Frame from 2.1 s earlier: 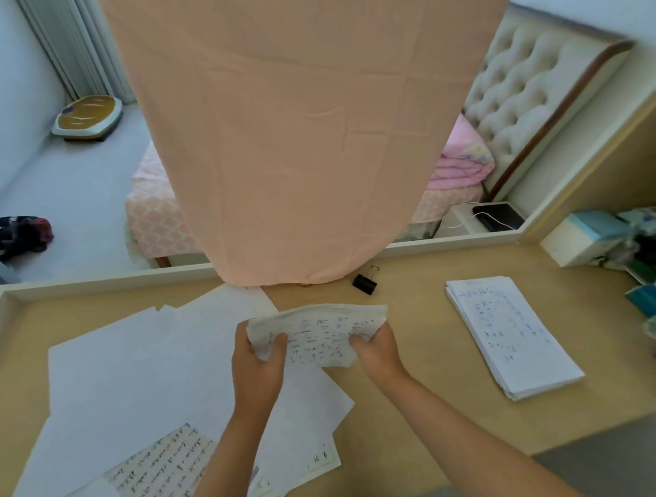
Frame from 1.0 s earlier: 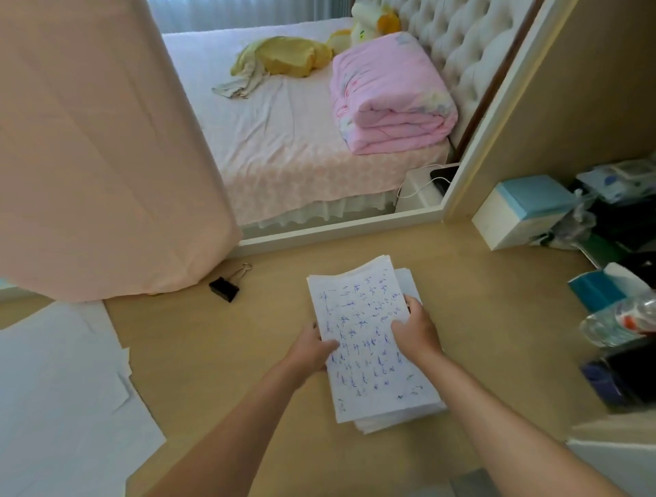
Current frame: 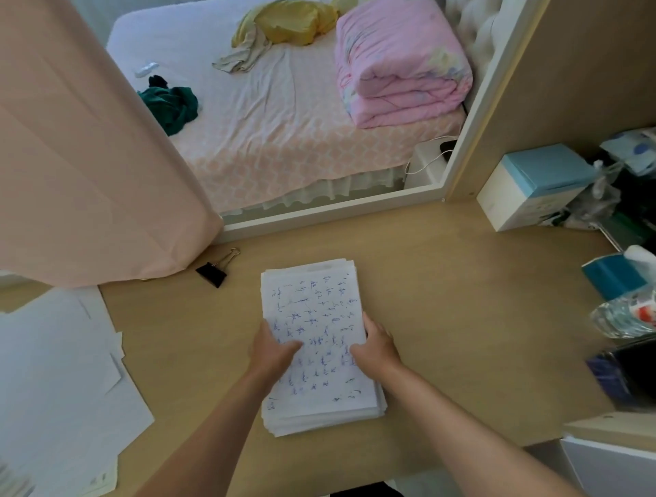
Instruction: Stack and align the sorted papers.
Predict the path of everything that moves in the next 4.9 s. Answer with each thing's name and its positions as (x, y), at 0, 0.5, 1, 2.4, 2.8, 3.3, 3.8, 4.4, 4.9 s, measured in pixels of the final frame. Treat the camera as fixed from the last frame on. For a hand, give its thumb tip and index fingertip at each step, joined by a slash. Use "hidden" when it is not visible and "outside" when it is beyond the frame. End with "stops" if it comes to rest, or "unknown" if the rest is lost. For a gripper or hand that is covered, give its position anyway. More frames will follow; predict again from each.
sheaf of papers with blue handwriting: (316, 340) (298, 319) stops
thick stack of handwritten papers: (326, 420) (282, 433) hidden hidden hidden hidden hidden hidden hidden
bunch of white paper sheets: (67, 384) (67, 384) (67, 384) (114, 394) (107, 397) (94, 410) (114, 400) (141, 424) (135, 415)
left hand: (304, 342)/(283, 324) (203, 343)/(193, 326) outside outside outside outside outside outside outside
right hand: (355, 349)/(359, 316) (232, 337)/(232, 317) (45, 409)/(56, 391) (35, 389)/(72, 355) (22, 402)/(67, 357) (2, 412)/(45, 365) (8, 392)/(16, 387) (45, 409)/(62, 395) (45, 400)/(70, 376)

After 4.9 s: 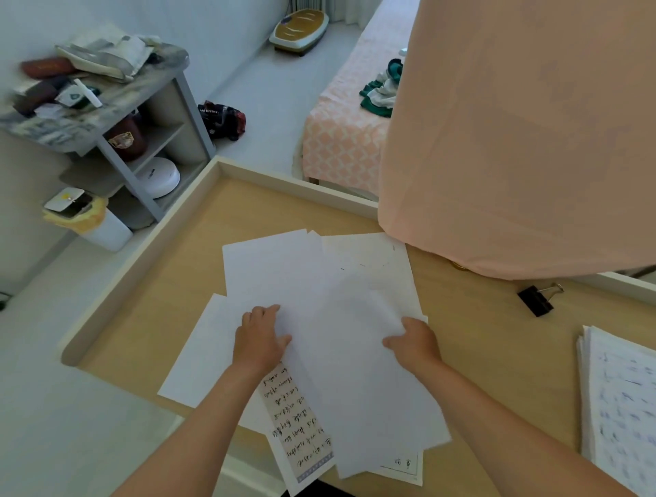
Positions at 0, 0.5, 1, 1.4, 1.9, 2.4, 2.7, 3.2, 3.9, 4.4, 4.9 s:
bunch of white paper sheets: (364, 374) (341, 356) (315, 352) (306, 357) (305, 356) (335, 354) (363, 337) (374, 336) (357, 329) (340, 360) (344, 354)
left hand: (291, 332)/(275, 302) (275, 322)/(250, 293) (240, 335)/(234, 321) (258, 335)/(261, 348) (265, 336)/(256, 314) (297, 322)/(298, 303) (327, 317)/(313, 295) (282, 317)/(253, 292) (248, 314)/(245, 309) (282, 316)/(286, 303) (272, 360)/(268, 340)
right hand: (386, 340)/(398, 327) (353, 319)/(374, 290) (348, 318)/(352, 311) (336, 328)/(341, 316) (326, 322)/(338, 301) (366, 337)/(371, 326) (397, 313)/(401, 297) (396, 313)/(410, 309) (387, 296)/(388, 293) (380, 329)/(378, 321) (378, 350)/(380, 336)

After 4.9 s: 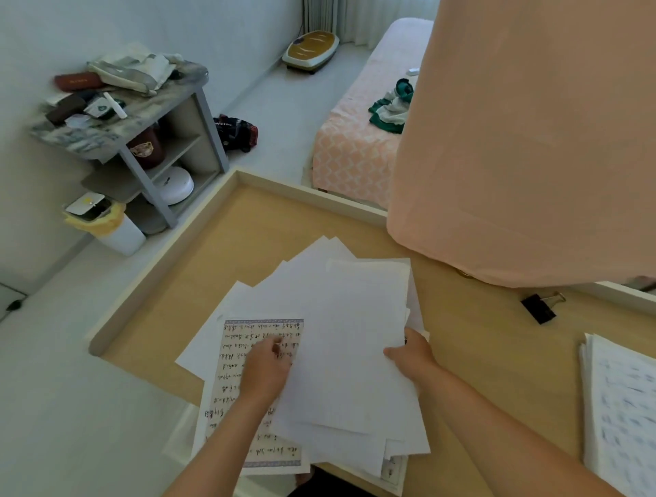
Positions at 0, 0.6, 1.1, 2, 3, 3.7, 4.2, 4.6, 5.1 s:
bunch of white paper sheets: (354, 354) (334, 367) (359, 404) (368, 360) (394, 310) (415, 318) (404, 378) (373, 387) (365, 345)
calligraphy sheet with purple border: (251, 395) (251, 410) (273, 317) (368, 360) (391, 318) (414, 322) (404, 378) (373, 387) (365, 343)
left hand: (285, 357)/(281, 338) (229, 412)/(216, 407) (230, 324)/(247, 316) (299, 336)/(266, 319) (361, 311)/(351, 292) (385, 317)/(359, 299) (357, 350)/(353, 344) (341, 375)/(311, 349) (332, 331)/(338, 321)
right hand: (386, 351)/(388, 338) (372, 354)/(368, 341) (376, 355)/(374, 342) (399, 357)/(397, 341) (423, 327)/(428, 311) (447, 324)/(450, 297) (444, 363)/(439, 353) (409, 378)/(420, 359) (397, 348)/(402, 344)

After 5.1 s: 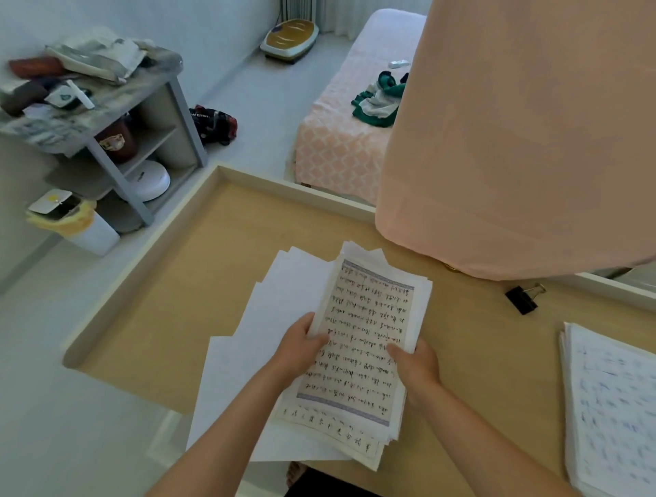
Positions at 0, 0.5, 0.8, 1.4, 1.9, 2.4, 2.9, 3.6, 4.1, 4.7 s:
bunch of white paper sheets: (359, 343) (367, 304) (357, 291) (349, 299) (304, 326) (306, 321) (316, 318) (311, 316) (312, 294) (321, 290)
calligraphy sheet with purple border: (359, 341) (367, 298) (358, 285) (350, 294) (304, 323) (306, 316) (316, 311) (311, 311) (314, 287) (327, 288)
sheet with green handwriting: hidden hidden (377, 390) (377, 390) (377, 390) (377, 390) (377, 390) (377, 390) (378, 332) (364, 225)
left hand: (325, 331)/(331, 321) (306, 292)/(287, 260) (307, 278)/(286, 262) (314, 301)/(311, 301) (269, 349)/(264, 341) (280, 335)/(265, 326) (286, 334)/(272, 318) (283, 333)/(269, 312) (268, 309)/(256, 279) (345, 267)/(334, 212)
right hand: (390, 345)/(395, 341) (390, 327)/(402, 312) (374, 323)/(379, 311) (368, 320)/(373, 308) (342, 334)/(354, 323) (341, 334)/(362, 314) (347, 338)/(354, 320) (362, 331)/(352, 315) (368, 295)/(373, 294) (371, 249)/(374, 255)

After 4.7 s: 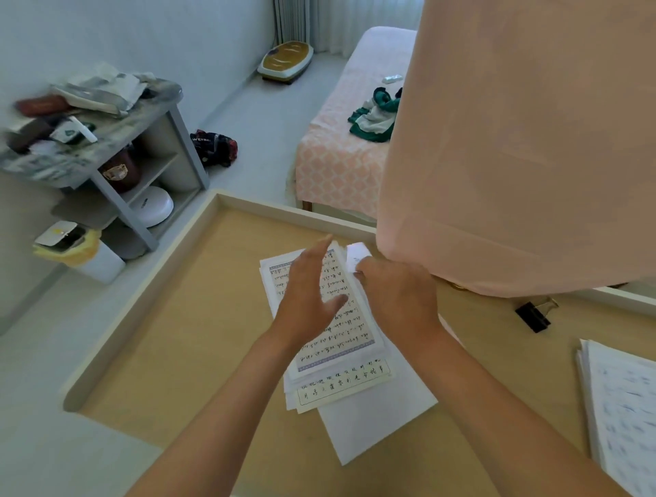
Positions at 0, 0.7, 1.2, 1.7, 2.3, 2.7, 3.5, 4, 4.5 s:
bunch of white paper sheets: (323, 323) (271, 271) (325, 322) (326, 316) (325, 318) (325, 318) (335, 309) (304, 366) (306, 319)
calligraphy sheet with purple border: (328, 323) (327, 278) (326, 244) (326, 244) (326, 244) (326, 244) (326, 244) hidden hidden
sheet with green handwriting: (361, 261) (353, 348) (325, 324) (361, 287) (361, 287) (361, 287) (361, 287) hidden hidden
blank white sheet: (369, 292) (369, 292) (381, 285) (379, 265) (331, 314) (316, 328) (331, 324) (304, 370) hidden
blank white sheet: (374, 410) (374, 410) (374, 410) (374, 410) (374, 410) (374, 410) (415, 350) (366, 274) (306, 315)
left hand: (346, 297)/(331, 242) (300, 286)/(299, 291) (287, 330)/(259, 290) (312, 323)/(295, 298) (305, 313)/(298, 309) (313, 345)/(307, 307) (381, 306)/(353, 258) (317, 249)/(317, 244) (277, 326)/(246, 316)
right hand: (372, 279)/(375, 287) (372, 323)/(377, 311) (400, 315)/(409, 298) (403, 275)/(404, 276) (381, 315)/(379, 307) (389, 349)/(427, 330) (447, 294)/(431, 303) (393, 257)/(428, 215) (348, 319)/(357, 299)

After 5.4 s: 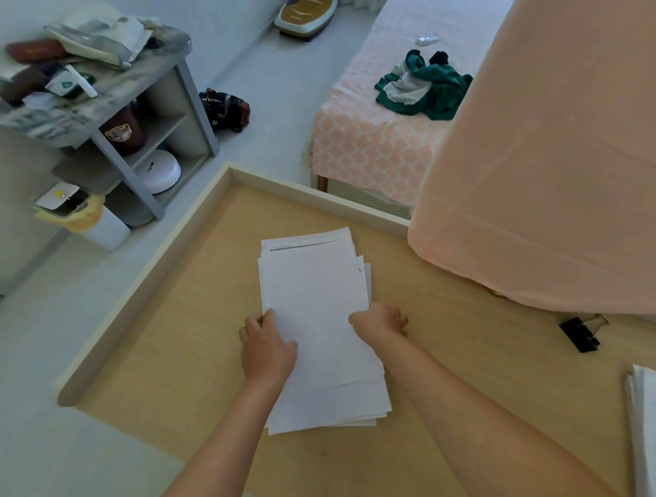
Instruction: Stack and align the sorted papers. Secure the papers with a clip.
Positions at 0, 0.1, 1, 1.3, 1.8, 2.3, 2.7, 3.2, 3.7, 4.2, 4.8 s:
bunch of white paper sheets: (320, 330) (318, 331) (301, 344) (280, 345) (439, 333) (555, 404) (531, 377) (559, 385) outside outside outside
left hand: (294, 340)/(269, 312) (294, 339)/(262, 312) (313, 323)/(294, 301) (278, 315)/(280, 310) (378, 331)/(373, 323) (538, 394)/(489, 341) (472, 358)/(476, 360) (506, 377)/(512, 360) outside outside (643, 387)/(613, 347)
right hand: (360, 320)/(367, 316) (358, 325)/(364, 306) (328, 335)/(319, 311) (304, 368)/(295, 321) (467, 350)/(476, 320) (581, 403)/(609, 366) (582, 382)/(605, 365) (622, 409)/(644, 387) outside outside outside

